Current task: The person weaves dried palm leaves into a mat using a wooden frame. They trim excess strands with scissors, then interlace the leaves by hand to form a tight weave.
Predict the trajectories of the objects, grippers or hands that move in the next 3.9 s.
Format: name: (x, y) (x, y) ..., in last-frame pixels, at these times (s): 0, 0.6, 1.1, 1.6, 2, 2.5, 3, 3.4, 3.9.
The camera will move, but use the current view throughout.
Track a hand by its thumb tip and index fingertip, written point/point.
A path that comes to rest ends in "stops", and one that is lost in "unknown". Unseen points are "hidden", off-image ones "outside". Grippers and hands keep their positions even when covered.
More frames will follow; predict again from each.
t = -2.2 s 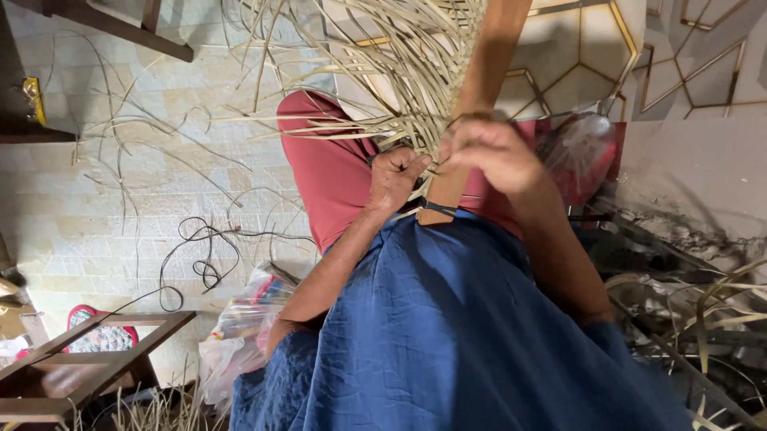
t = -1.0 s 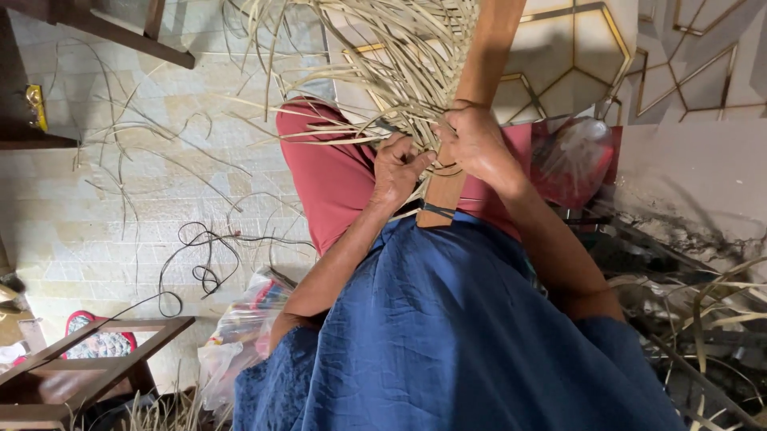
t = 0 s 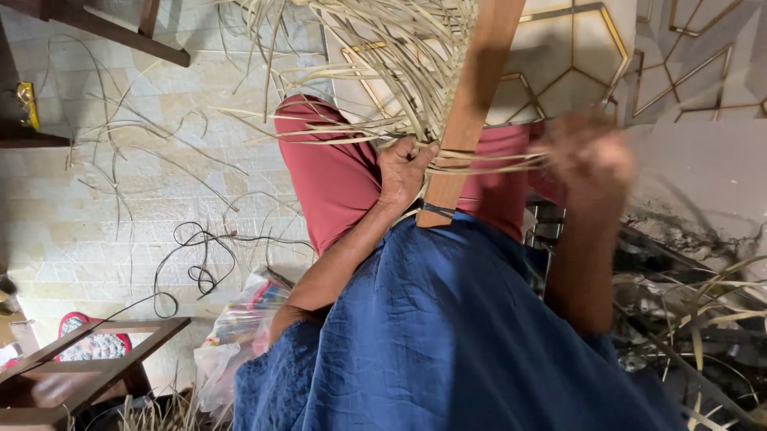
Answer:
left hand: (435, 147)/(413, 162) (433, 146)/(410, 164) (359, 86)/(359, 100) (363, 98)/(356, 95) (435, 143)/(440, 143) (377, 185)/(368, 192) (334, 164)/(339, 156) (415, 157)/(420, 143) (400, 170)/(403, 163)
right hand: (580, 149)/(581, 140) (441, 168)/(468, 179) (441, 174)/(470, 188) (440, 175)/(466, 186) (443, 176)/(467, 187) (440, 175)/(466, 188) (442, 175)/(470, 191) (459, 147)/(474, 158) (464, 154)/(478, 167)

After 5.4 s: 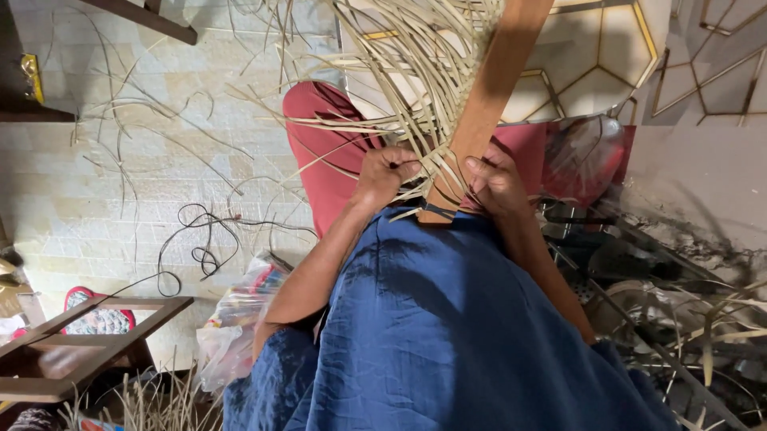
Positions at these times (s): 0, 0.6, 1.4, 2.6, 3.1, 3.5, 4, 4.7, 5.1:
left hand: (424, 165)/(420, 159) (419, 162)/(420, 157) (417, 162)/(425, 161) (427, 155)/(428, 158) (428, 156)/(421, 166) (429, 148)/(423, 163) (431, 151)/(415, 165) (432, 147)/(413, 163) (437, 150)/(420, 159)
right hand: (457, 151)/(472, 154) (465, 144)/(460, 137) (419, 148)/(426, 152) (438, 177)/(438, 174) (435, 127)/(425, 116) (437, 162)/(437, 154) (455, 176)/(470, 168) (444, 166)/(455, 160) (444, 139)/(446, 139)

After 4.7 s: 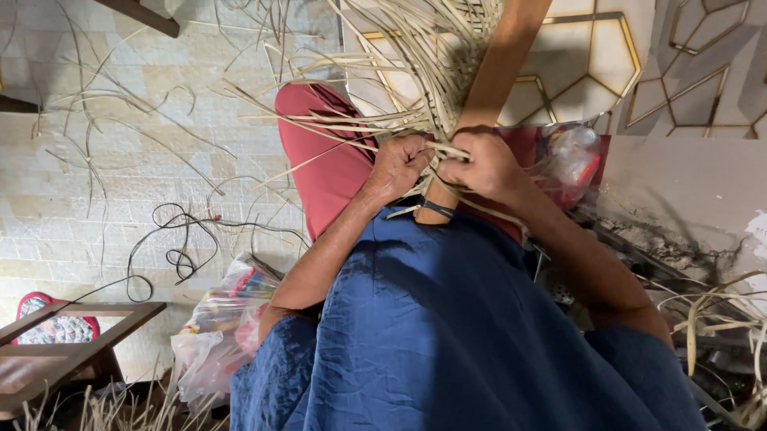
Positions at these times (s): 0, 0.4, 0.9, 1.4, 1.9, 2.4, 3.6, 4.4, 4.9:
left hand: (431, 149)/(412, 164) (436, 151)/(419, 160) (428, 143)/(428, 152) (438, 142)/(422, 154) (438, 143)/(426, 153) (441, 144)/(436, 147) (444, 144)/(433, 152) (413, 88)/(423, 92) (375, 81)/(374, 108)
right hand: (442, 167)/(453, 162) (446, 140)/(448, 141) (444, 151)/(454, 150) (462, 159)/(478, 147) (451, 149)/(452, 151) (434, 127)/(438, 106) (533, 114)/(545, 86) (465, 195)/(481, 200) (520, 162)/(532, 180)

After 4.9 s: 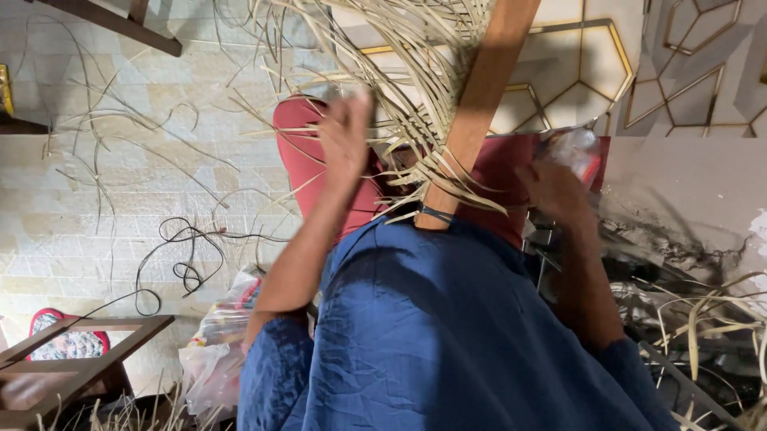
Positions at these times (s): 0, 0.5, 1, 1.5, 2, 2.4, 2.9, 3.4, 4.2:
left hand: (366, 92)/(367, 118) (445, 152)/(428, 158) (444, 150)/(422, 156) (421, 145)/(411, 156) (425, 141)/(430, 134) (315, 115)/(256, 120) (440, 151)/(423, 148) (420, 161)/(420, 159) (411, 160)/(426, 163)
right hand: (515, 165)/(527, 183) (446, 146)/(439, 134) (447, 136)/(441, 134) (437, 152)/(439, 140) (437, 154)/(435, 144) (446, 150)/(449, 133) (452, 158)/(451, 138) (451, 156)/(450, 139) (432, 175)/(438, 175)

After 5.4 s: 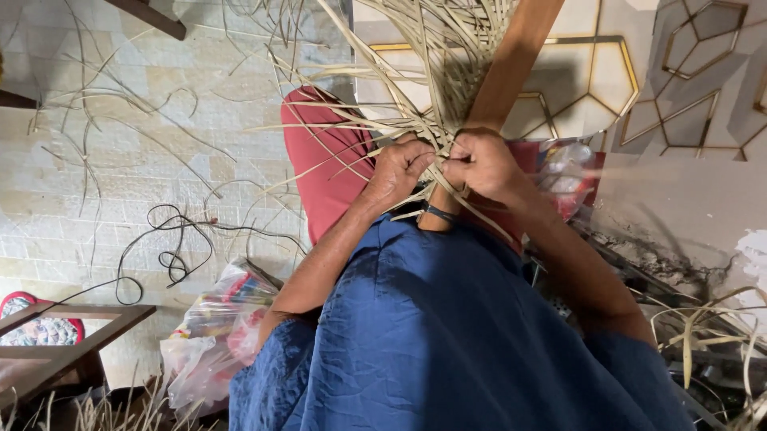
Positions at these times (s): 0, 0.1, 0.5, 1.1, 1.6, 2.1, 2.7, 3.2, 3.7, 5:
left hand: (434, 155)/(435, 158) (434, 155)/(436, 157) (437, 160)/(434, 158) (438, 150)/(428, 165) (437, 156)/(432, 161) (438, 157)/(427, 163) (442, 148)/(426, 162) stops
right hand: (446, 168)/(453, 164) (448, 176)/(452, 174) (451, 137)/(434, 121) (435, 167)/(444, 165) (461, 166)/(468, 161) (455, 140)/(445, 133) (447, 156)/(462, 156) (478, 162)/(487, 154) (464, 151)/(461, 151) (448, 139)/(454, 140)

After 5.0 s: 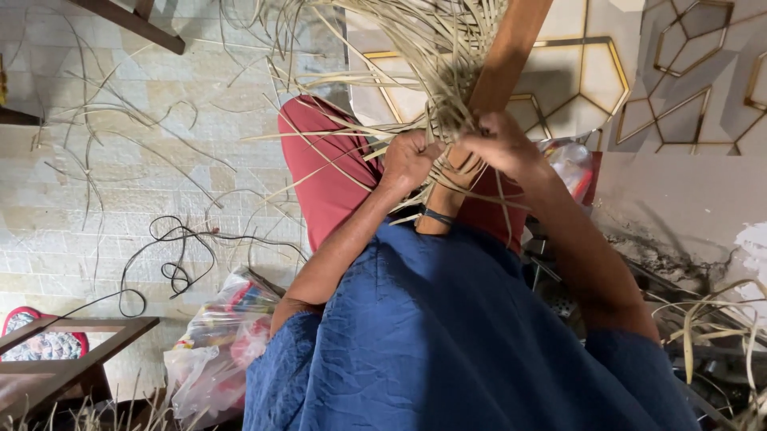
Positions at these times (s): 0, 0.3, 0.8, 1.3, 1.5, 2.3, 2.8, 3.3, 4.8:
left hand: (440, 145)/(434, 152) (446, 142)/(434, 154) (447, 145)/(436, 154) (367, 62)/(369, 74) (395, 107)/(390, 130) (420, 127)/(406, 142) (460, 170)/(454, 142) (284, 157)/(295, 149) (425, 156)/(428, 161)
right hand: (441, 139)/(447, 140) (474, 140)/(493, 138) (455, 171)/(456, 166) (462, 183)/(480, 190) (470, 159)/(484, 174) (448, 138)/(449, 139) (461, 154)/(465, 141) (461, 137)/(457, 119) (430, 142)/(428, 138)

